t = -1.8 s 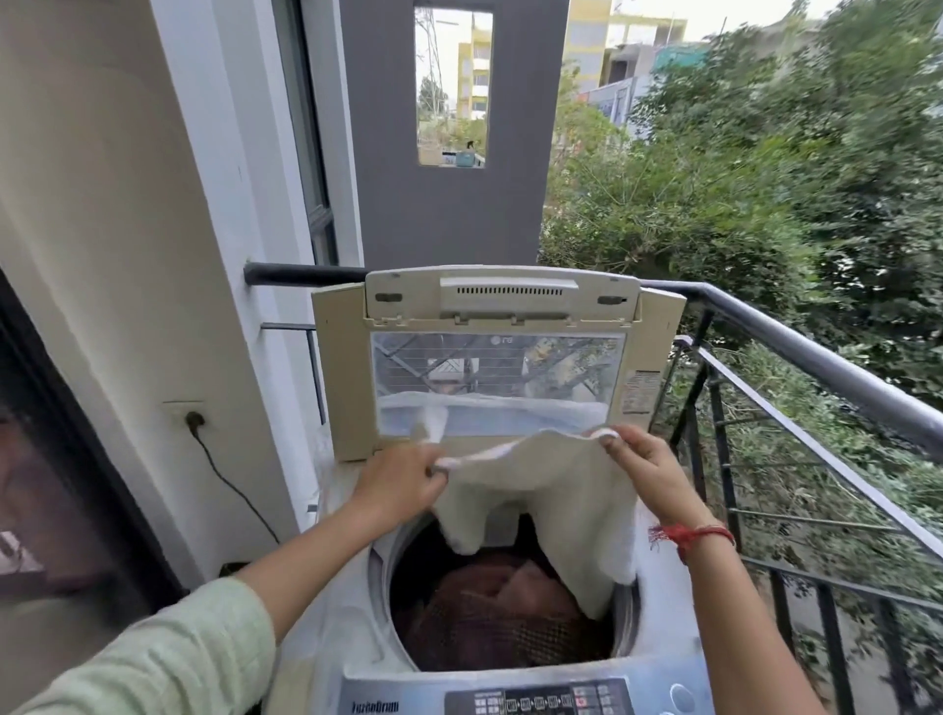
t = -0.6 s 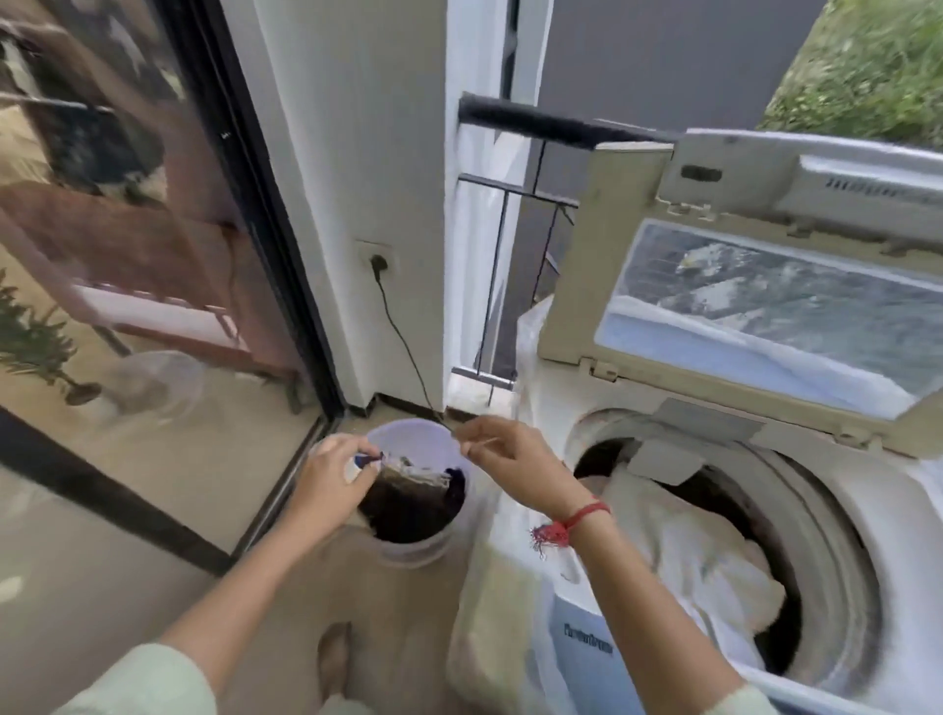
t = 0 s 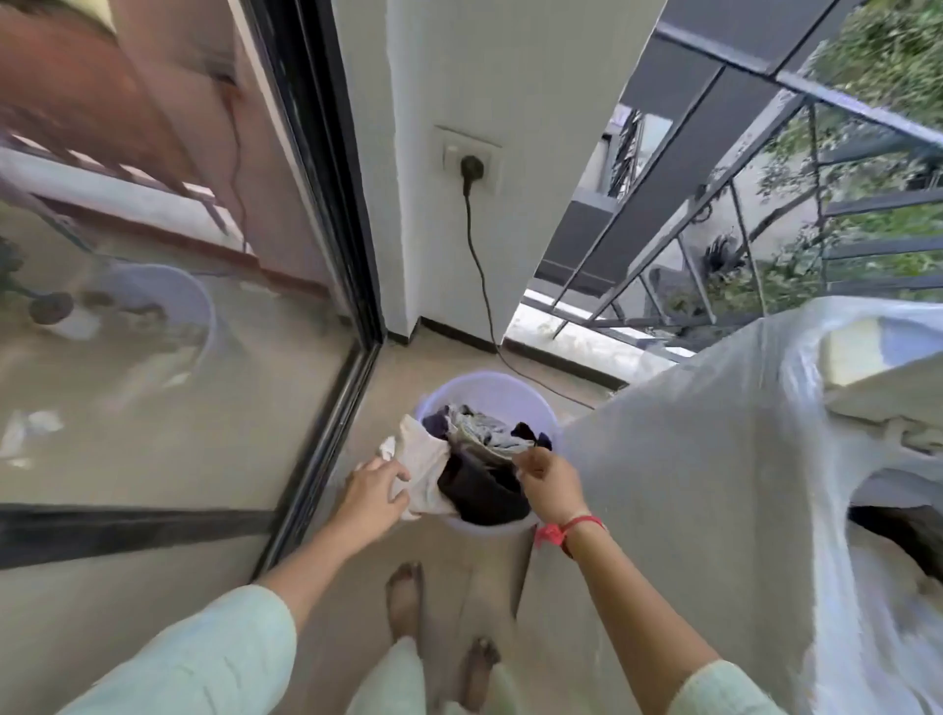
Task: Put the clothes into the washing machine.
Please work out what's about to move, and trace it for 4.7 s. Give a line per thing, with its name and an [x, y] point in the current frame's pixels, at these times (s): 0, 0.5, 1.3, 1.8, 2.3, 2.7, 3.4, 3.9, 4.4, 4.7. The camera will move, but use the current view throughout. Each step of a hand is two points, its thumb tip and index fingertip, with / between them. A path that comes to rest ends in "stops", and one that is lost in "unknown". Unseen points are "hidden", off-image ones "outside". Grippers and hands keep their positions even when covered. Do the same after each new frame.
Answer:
beige towel: [418, 464] [415, 472] [391, 328] [430, 411] [447, 448] [622, 359] outside outside outside outside
dark brown-black clothing: [483, 484] [483, 484] [474, 479] [479, 486] [575, 445] hidden hidden outside outside outside
left hand: [406, 493]/[405, 476] [399, 494]/[403, 470] [362, 345]/[369, 334] [398, 432]/[405, 423] [429, 405]/[432, 400] [587, 276]/[596, 276] unknown
right hand: [522, 474]/[511, 468] [444, 509]/[444, 458] [521, 486]/[515, 479] [512, 508]/[505, 506] [639, 446]/[630, 405] unknown

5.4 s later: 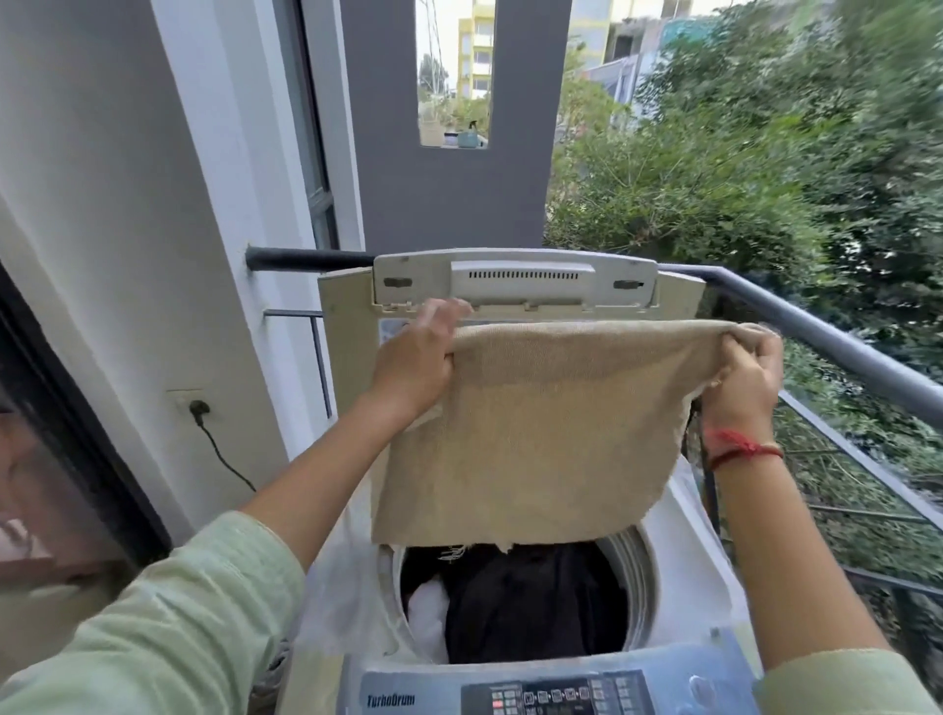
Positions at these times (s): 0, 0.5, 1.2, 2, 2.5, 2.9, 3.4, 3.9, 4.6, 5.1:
beige towel: [545, 427] [528, 568] [508, 587] [506, 622] [503, 623] [507, 618] [510, 617] [492, 601] [492, 601] hidden
left hand: [441, 359]/[471, 339] [429, 519]/[444, 523] [473, 618]/[464, 560] [498, 672]/[483, 577] [494, 675]/[485, 597] [521, 629]/[491, 587] [477, 700]/[496, 604] [431, 493]/[412, 442] [113, 559]/[113, 529] [171, 647]/[184, 619]
right hand: [717, 349]/[725, 340] [624, 484]/[613, 483] [552, 631]/[564, 592] [525, 672]/[533, 584] [535, 676]/[532, 596] [524, 615]/[555, 569] [539, 653]/[548, 596] [472, 509]/[484, 478] [197, 528]/[204, 515] [243, 624]/[252, 618]

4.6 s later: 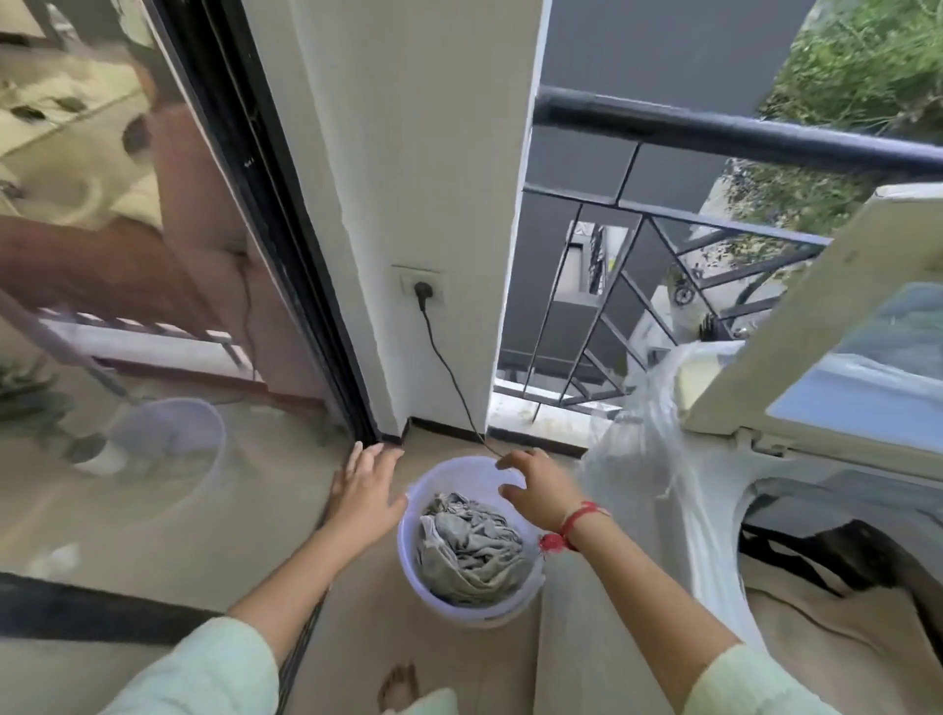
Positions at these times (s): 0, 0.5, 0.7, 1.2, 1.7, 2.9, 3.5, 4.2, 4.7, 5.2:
grey-green patterned bedsheet: [471, 548] [471, 548] [471, 548] [462, 525] [467, 541] [444, 565] [439, 567] [443, 553] [464, 558] [402, 552]
lavender plastic bucket: [474, 540] [474, 540] [474, 540] [474, 540] [474, 529] [458, 577] [444, 578] [440, 580] [450, 699] [450, 699]
left hand: [407, 487]/[396, 447] [411, 537]/[414, 509] [433, 546]/[434, 517] [433, 563]/[431, 568] [432, 554]/[429, 527] [381, 592]/[377, 539] [367, 597]/[369, 545] [392, 557]/[380, 538] [437, 499]/[464, 490] [353, 507]/[367, 519]
right hand: [500, 484]/[495, 461] [479, 539]/[480, 530] [477, 540]/[482, 520] [491, 533]/[484, 529] [520, 523]/[514, 516] [475, 608]/[475, 607] [490, 556]/[481, 549] [497, 563]/[480, 541] [487, 506]/[499, 460] [460, 548]/[504, 499]

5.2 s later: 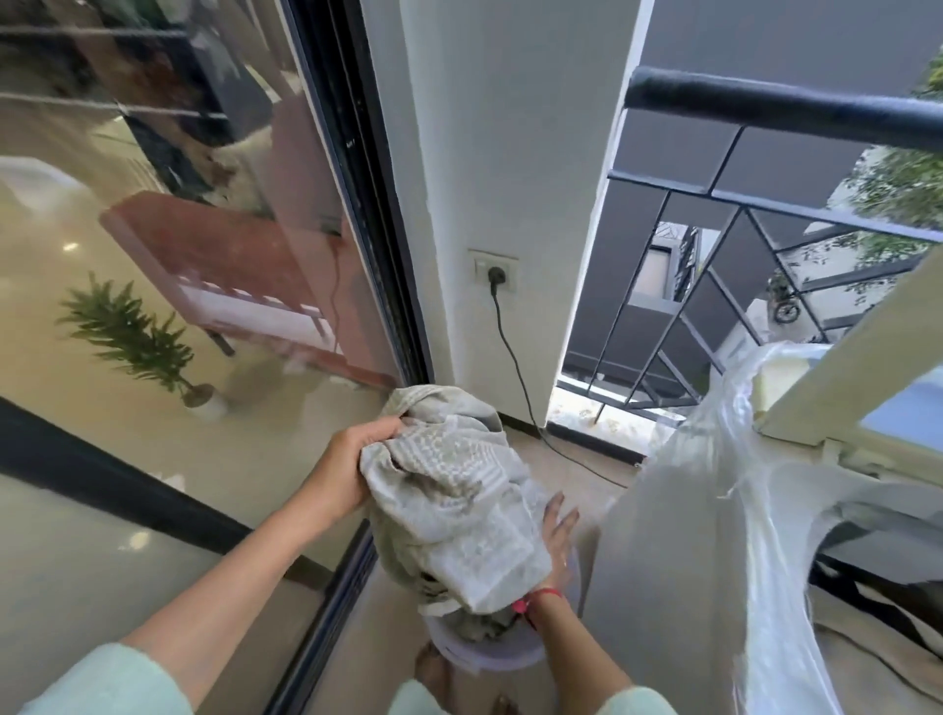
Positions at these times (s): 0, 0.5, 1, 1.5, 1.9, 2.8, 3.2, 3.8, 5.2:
grey-green patterned bedsheet: [449, 501] [452, 492] [561, 547] [525, 557] [460, 491] [820, 663] outside [934, 672] outside
left hand: [410, 455]/[421, 465] [340, 460]/[361, 448] [491, 528]/[488, 350] [494, 422]/[530, 377] [356, 381]/[390, 330] [660, 507]/[696, 479] outside outside outside
right hand: [505, 523]/[554, 484] [570, 406]/[565, 392] [639, 387]/[620, 389] [581, 571]/[651, 414] [592, 450]/[578, 440] outside outside outside/[843, 555] outside

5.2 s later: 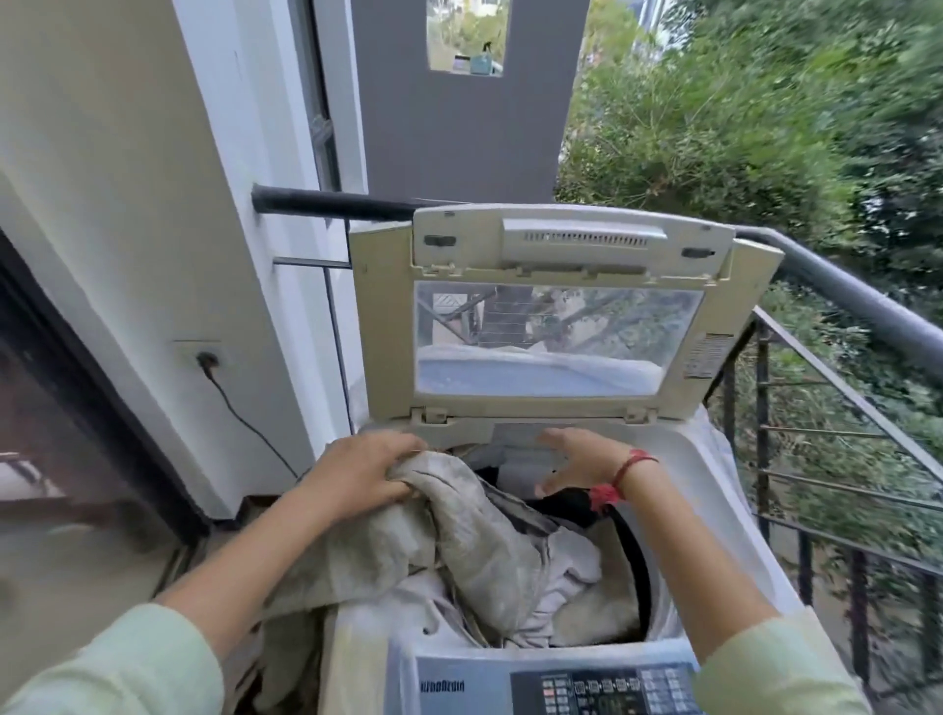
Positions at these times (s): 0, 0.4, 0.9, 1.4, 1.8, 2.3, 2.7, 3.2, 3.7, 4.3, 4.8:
grey-green patterned bedsheet: [442, 545] [353, 557] [517, 489] [364, 562] [386, 565] [501, 469] [470, 556] [406, 558] [483, 451] [417, 545] [381, 553]
left hand: [416, 480]/[427, 438] [316, 563]/[312, 459] [425, 413]/[429, 409] [270, 599]/[264, 523] [330, 588]/[327, 527] [387, 382]/[424, 319] [434, 508]/[434, 464] [315, 572]/[322, 534] [386, 300]/[415, 252] [348, 516]/[346, 453] [299, 572]/[301, 517]
right hand: [520, 490]/[519, 432] [374, 526]/[364, 476] [665, 417]/[662, 395] [343, 499]/[372, 439] [341, 512]/[334, 500] [579, 338]/[572, 313] [562, 559]/[553, 529] [350, 483]/[341, 463] [647, 247]/[630, 250] [442, 471]/[448, 446] [334, 506]/[324, 496]

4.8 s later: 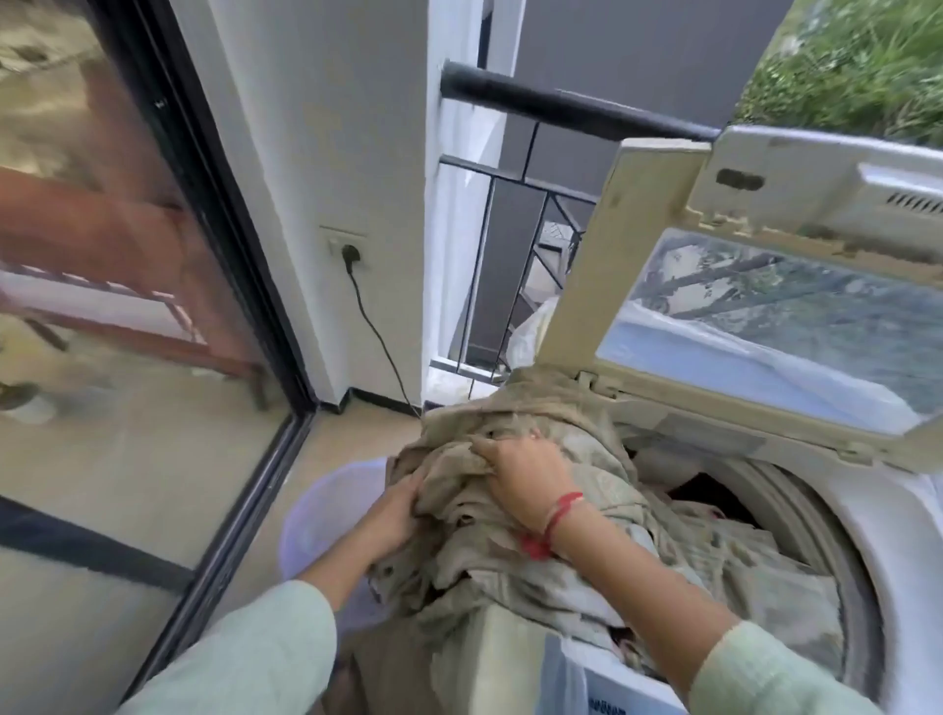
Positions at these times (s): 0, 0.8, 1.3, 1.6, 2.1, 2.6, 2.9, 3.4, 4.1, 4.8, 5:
grey-green patterned bedsheet: [538, 523] [657, 534] [612, 518] [659, 545] [730, 544] [700, 569] [652, 544] [718, 566] [724, 601] [630, 589] [619, 582]
left hand: [435, 503]/[444, 449] [689, 554]/[687, 511] [511, 445]/[452, 421] [515, 449]/[507, 448] [770, 524]/[785, 480] [666, 489]/[643, 438] [551, 465]/[507, 433] [698, 514]/[723, 454] [730, 591]/[698, 477] [618, 612]/[600, 521] [612, 609]/[593, 527]
right hand: [498, 459]/[482, 442] [789, 594]/[789, 558] [524, 474]/[546, 422] [601, 494]/[593, 481] [929, 614]/[936, 511] [732, 560]/[716, 521] [665, 579]/[694, 504] [758, 634]/[739, 565] [746, 629]/[724, 516] [663, 609]/[662, 538] [652, 602]/[661, 538]

